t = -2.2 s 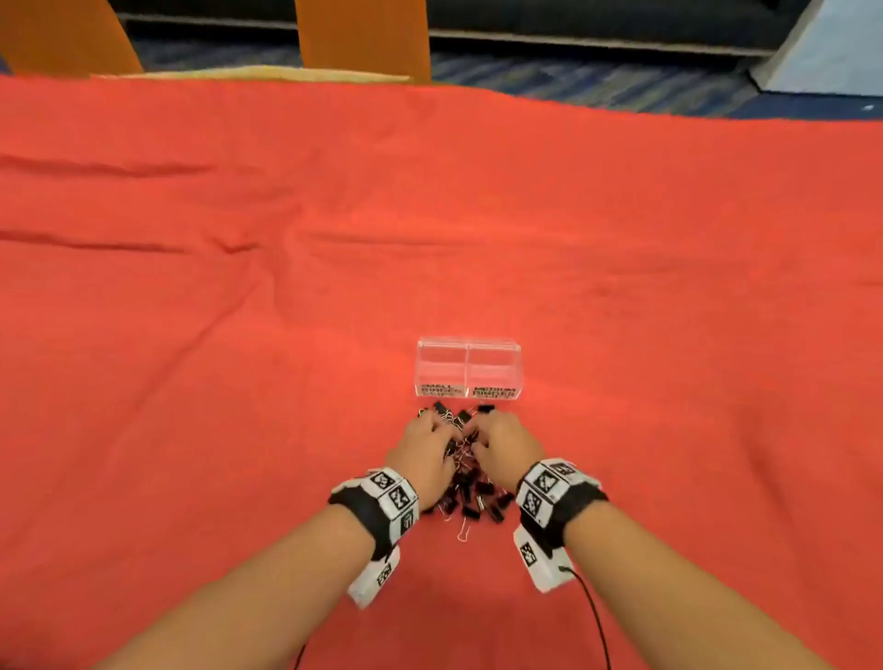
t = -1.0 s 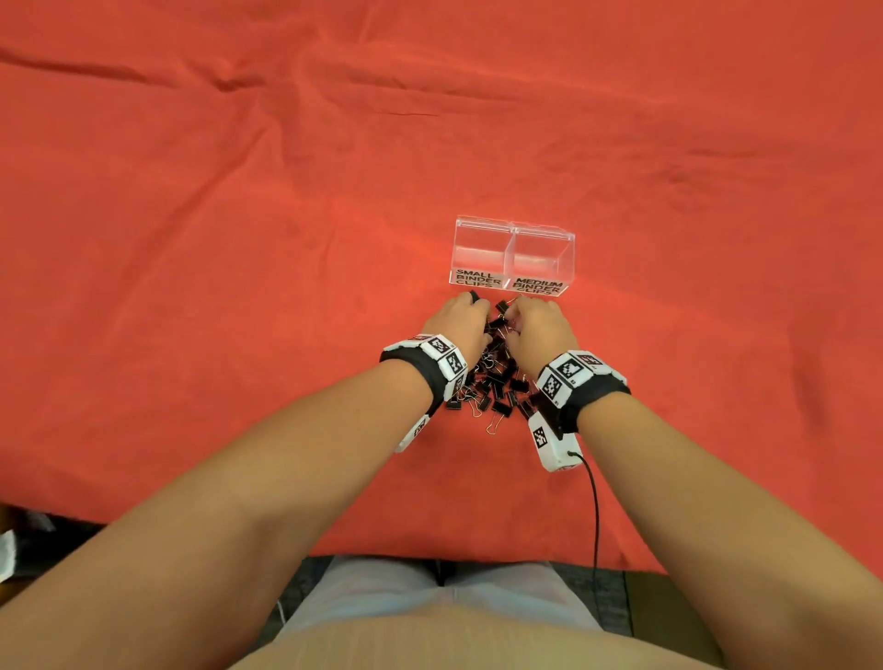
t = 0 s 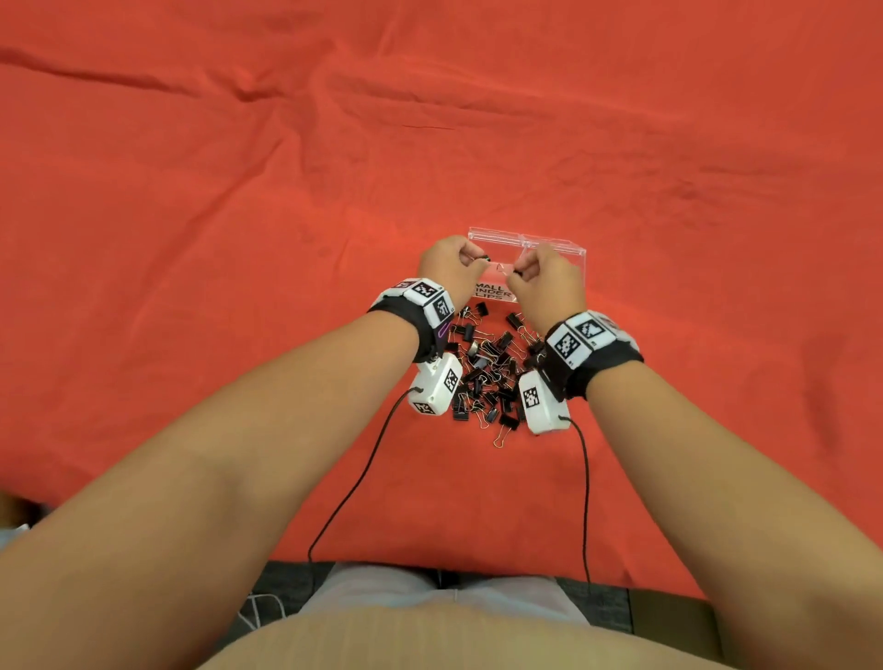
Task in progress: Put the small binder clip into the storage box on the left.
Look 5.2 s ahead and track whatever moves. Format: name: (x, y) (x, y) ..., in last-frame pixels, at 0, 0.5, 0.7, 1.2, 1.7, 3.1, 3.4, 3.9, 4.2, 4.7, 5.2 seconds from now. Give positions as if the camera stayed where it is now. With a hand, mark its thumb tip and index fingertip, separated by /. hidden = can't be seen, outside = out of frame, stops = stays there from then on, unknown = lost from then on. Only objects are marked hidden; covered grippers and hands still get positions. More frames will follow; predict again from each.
small black binder clip: (516, 272) (480, 277) (480, 277) (480, 277) (480, 277) hidden hidden hidden hidden hidden hidden
small black binder clip: hidden hidden hidden hidden (460, 327) (483, 272) hidden hidden hidden hidden hidden
small black binder clip: hidden hidden hidden hidden hidden hidden hidden (433, 354) (433, 348) (434, 337) (434, 326)
left hand: (484, 259)/(484, 256) (462, 340)/(442, 335) (461, 345)/(443, 336) (458, 325)/(454, 315) (464, 329)/(453, 323) (491, 282)/(488, 266) (446, 358)/(451, 343) (443, 358)/(440, 349) (450, 380)/(459, 367) (450, 381)/(449, 369) (445, 326)/(443, 316)
right hand: (512, 274)/(515, 269) (488, 325)/(473, 311) (501, 330)/(484, 310) (494, 328)/(469, 298) (495, 333)/(488, 320) (487, 362)/(473, 351) (501, 353)/(493, 348) (470, 366)/(475, 361) (472, 369)/(475, 362) (503, 335)/(497, 342) (475, 368)/(483, 352)

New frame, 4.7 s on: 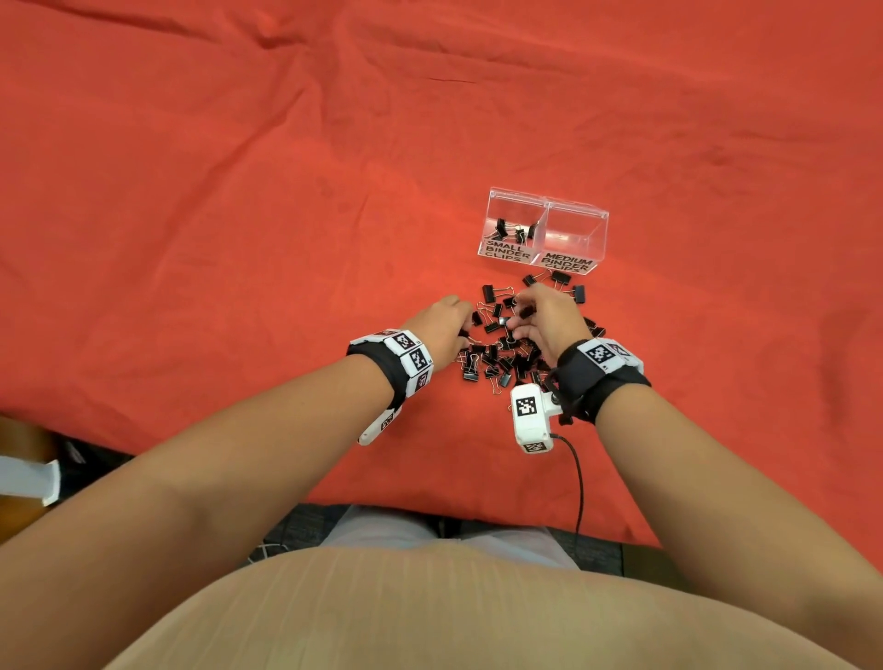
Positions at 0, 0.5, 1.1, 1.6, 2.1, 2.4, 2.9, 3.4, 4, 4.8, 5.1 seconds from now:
small black binder clip: (451, 294) (452, 283) (520, 211) hidden hidden hidden hidden hidden hidden hidden hidden
small black binder clip: hidden hidden (538, 272) (513, 221) hidden hidden hidden hidden hidden hidden hidden
small black binder clip: hidden hidden hidden (492, 293) (465, 314) (447, 316) hidden hidden hidden hidden hidden
small black binder clip: hidden hidden hidden hidden (504, 306) (513, 291) hidden hidden hidden hidden hidden
left hand: (465, 339)/(465, 327) (464, 283)/(461, 274) (521, 212)/(520, 209) (487, 300)/(485, 294) (474, 317)/(468, 307) (447, 293)/(461, 295) (460, 354)/(473, 338) (462, 332)/(460, 331) (459, 342)/(456, 329) (508, 221)/(518, 219) (515, 214)/(527, 211)
right hand: (521, 294)/(514, 301) (490, 328)/(498, 312) (544, 261)/(535, 267) (528, 216)/(526, 209) (497, 315)/(505, 304) (516, 296)/(515, 285) (491, 355)/(490, 336) (510, 273)/(521, 283) (512, 234)/(504, 224) (509, 310)/(506, 299) (540, 307)/(528, 304)

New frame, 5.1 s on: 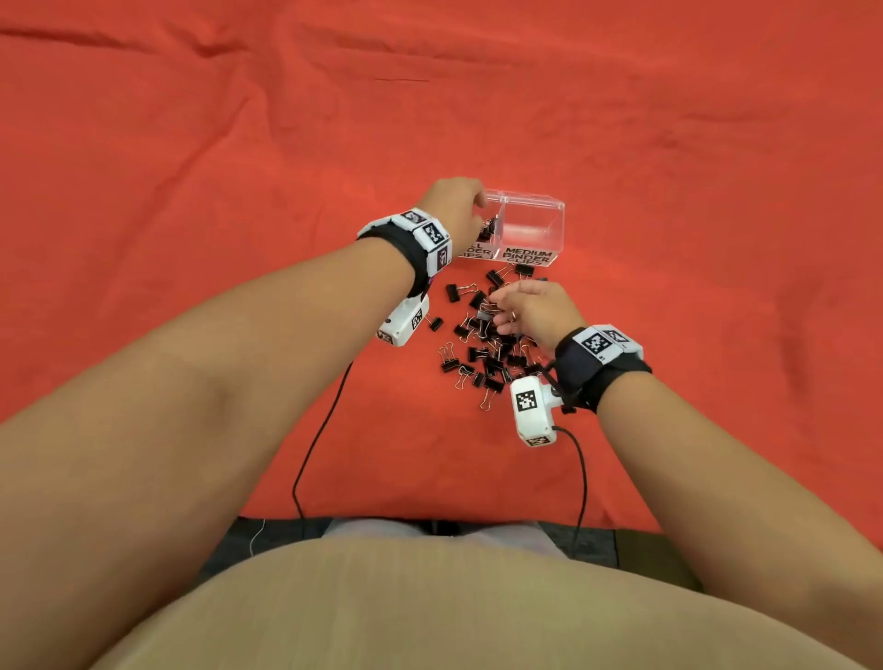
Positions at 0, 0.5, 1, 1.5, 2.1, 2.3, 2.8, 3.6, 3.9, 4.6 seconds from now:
small black binder clip: (436, 323) (436, 323) hidden hidden (423, 241) (453, 205) hidden hidden hidden hidden
small black binder clip: (450, 363) (450, 363) (450, 363) (450, 363) (453, 355) (459, 332) (485, 209) hidden hidden hidden
left hand: (470, 211)/(482, 208) (434, 332)/(438, 316) (426, 317)/(432, 316) (446, 347)/(444, 340) (435, 238)/(440, 247) (460, 204)/(462, 207) (446, 251)/(462, 252) (452, 361)/(454, 357) (434, 340)/(437, 334) (432, 322)/(429, 315)
right hand: (503, 303)/(490, 301) (460, 332)/(459, 322) (492, 308)/(486, 301) (474, 346)/(474, 362) (449, 357)/(461, 343) (457, 334)/(465, 329) (483, 213)/(493, 211) (506, 213)/(479, 209) (487, 348)/(478, 348) (471, 357)/(472, 338)

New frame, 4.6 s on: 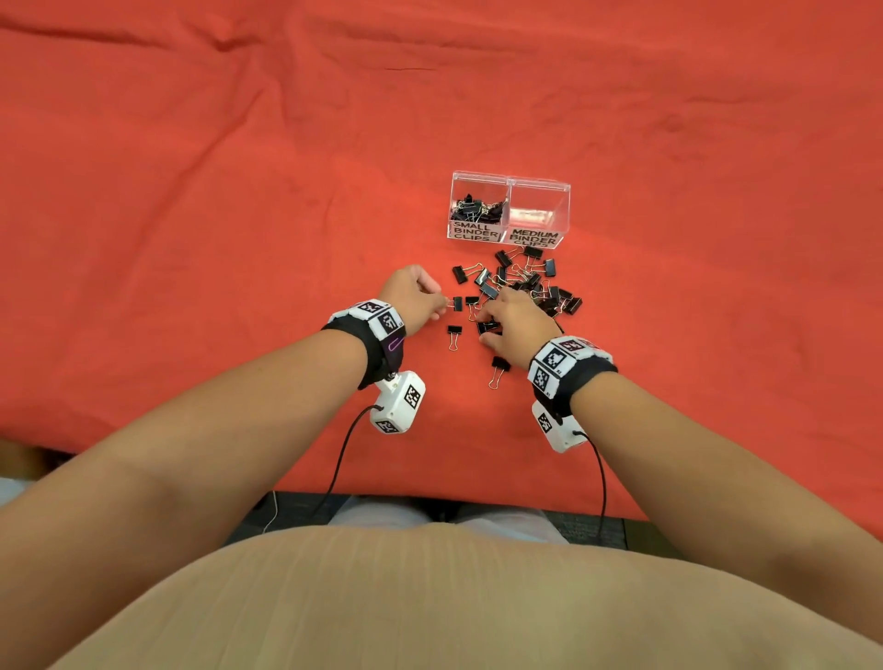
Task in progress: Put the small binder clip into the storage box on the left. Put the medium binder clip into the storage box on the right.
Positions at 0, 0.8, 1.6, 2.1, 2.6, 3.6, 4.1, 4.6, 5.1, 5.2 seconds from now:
small black binder clip: (454, 332) (454, 330) (455, 285) (479, 184) hidden hidden hidden hidden hidden hidden
small black binder clip: hidden hidden hidden (461, 291) (460, 289) (442, 316) (453, 323) hidden hidden hidden
left hand: (441, 302)/(438, 294) (460, 336)/(447, 320) (459, 291)/(457, 281) (479, 193)/(486, 181) (458, 297)/(464, 286) (442, 318)/(438, 306) (447, 320)/(454, 314) (443, 304)/(452, 290) (497, 311)/(487, 297) (495, 312)/(485, 299)
right hand: (478, 336)/(480, 318) (495, 320)/(499, 316) (484, 323)/(484, 314) (524, 253)/(523, 255) (487, 189)/(484, 182) (484, 306)/(490, 286) (566, 280)/(565, 285) (509, 336)/(520, 332) (558, 327)/(562, 328) (543, 335)/(549, 335)

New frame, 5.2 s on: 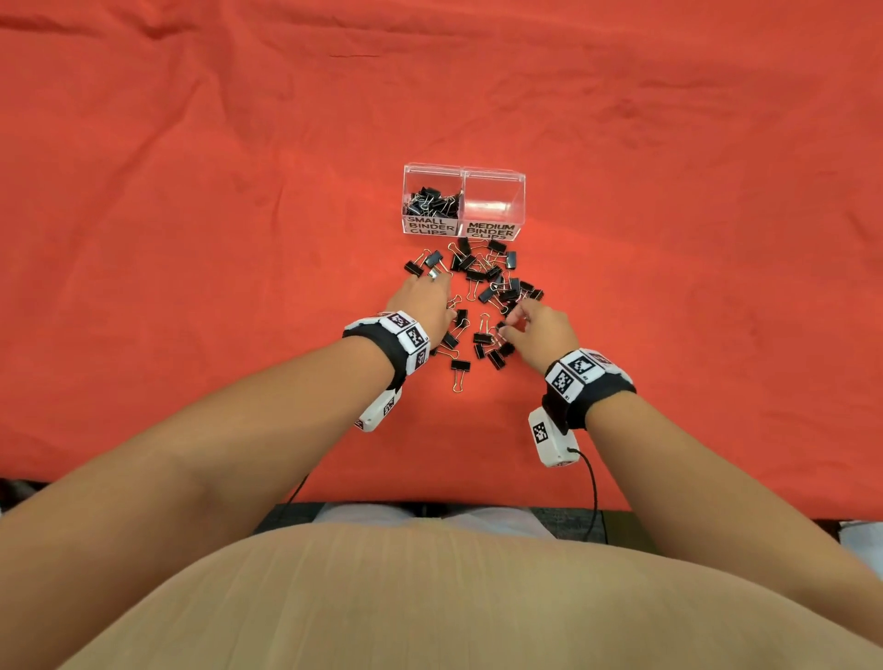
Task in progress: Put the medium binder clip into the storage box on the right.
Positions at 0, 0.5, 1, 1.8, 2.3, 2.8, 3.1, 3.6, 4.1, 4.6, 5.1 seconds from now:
medium black binder clip: hidden hidden hidden hidden hidden (491, 294) (466, 277) (449, 268) (449, 268) hidden hidden
black binder clip: hidden hidden hidden hidden (525, 311) (532, 311) (520, 300) (516, 294) hidden hidden hidden
left hand: (454, 308)/(445, 295) (439, 213)/(434, 218) (409, 207)/(427, 205) (442, 292)/(464, 271) (451, 294)/(462, 286) (482, 294)/(477, 294) (443, 270)/(444, 279) (420, 267)/(429, 277) (421, 283)/(417, 271) (413, 277)/(423, 269) (400, 306)/(413, 293)
right hand: (503, 329)/(509, 329) (504, 262)/(498, 256) (457, 192)/(438, 168) (521, 280)/(504, 269) (530, 294)/(525, 278) (517, 321)/(522, 301) (524, 308)/(525, 301) (515, 301)/(518, 290) (529, 279)/(520, 277) (478, 292)/(492, 288) (429, 192)/(433, 178)

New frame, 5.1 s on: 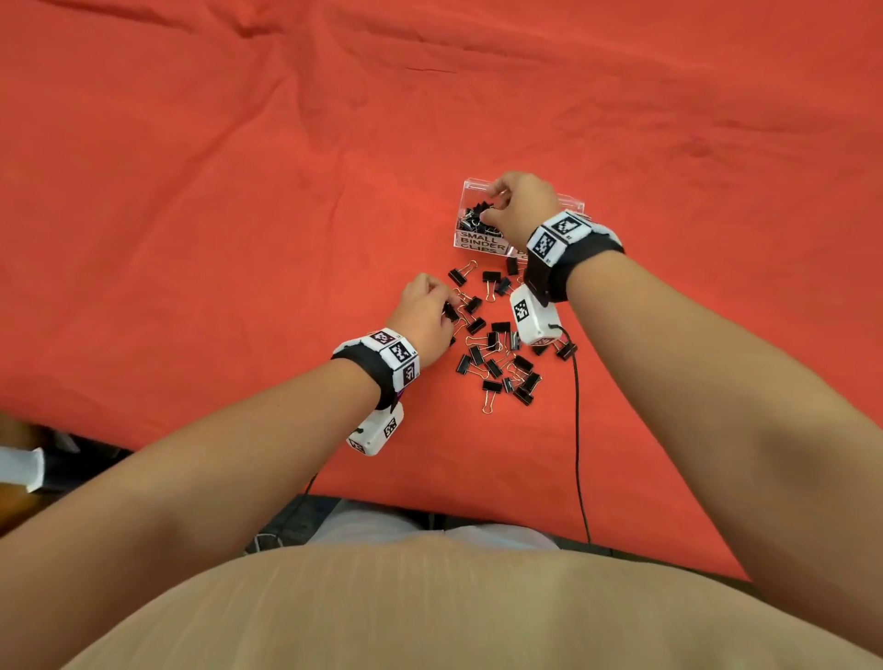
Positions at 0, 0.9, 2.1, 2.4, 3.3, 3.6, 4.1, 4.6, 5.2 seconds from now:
medium black binder clip: hidden hidden hidden hidden (558, 302) (543, 287) (515, 305) (480, 317) hidden
left hand: (441, 319)/(455, 307) (484, 363)/(491, 345) (483, 218)/(490, 215) (494, 216)/(501, 210) (505, 323)/(505, 306) (547, 286)/(537, 293) (512, 288)/(515, 301) (474, 301)/(474, 305) (445, 308)/(445, 287)
right hand: (486, 210)/(491, 197) (535, 382)/(524, 373) (553, 342)/(551, 341) (552, 303)/(548, 294) (566, 295)/(560, 298) (548, 298)/(544, 294) (520, 312)/(523, 297) (534, 262)/(525, 245) (506, 295)/(492, 288)

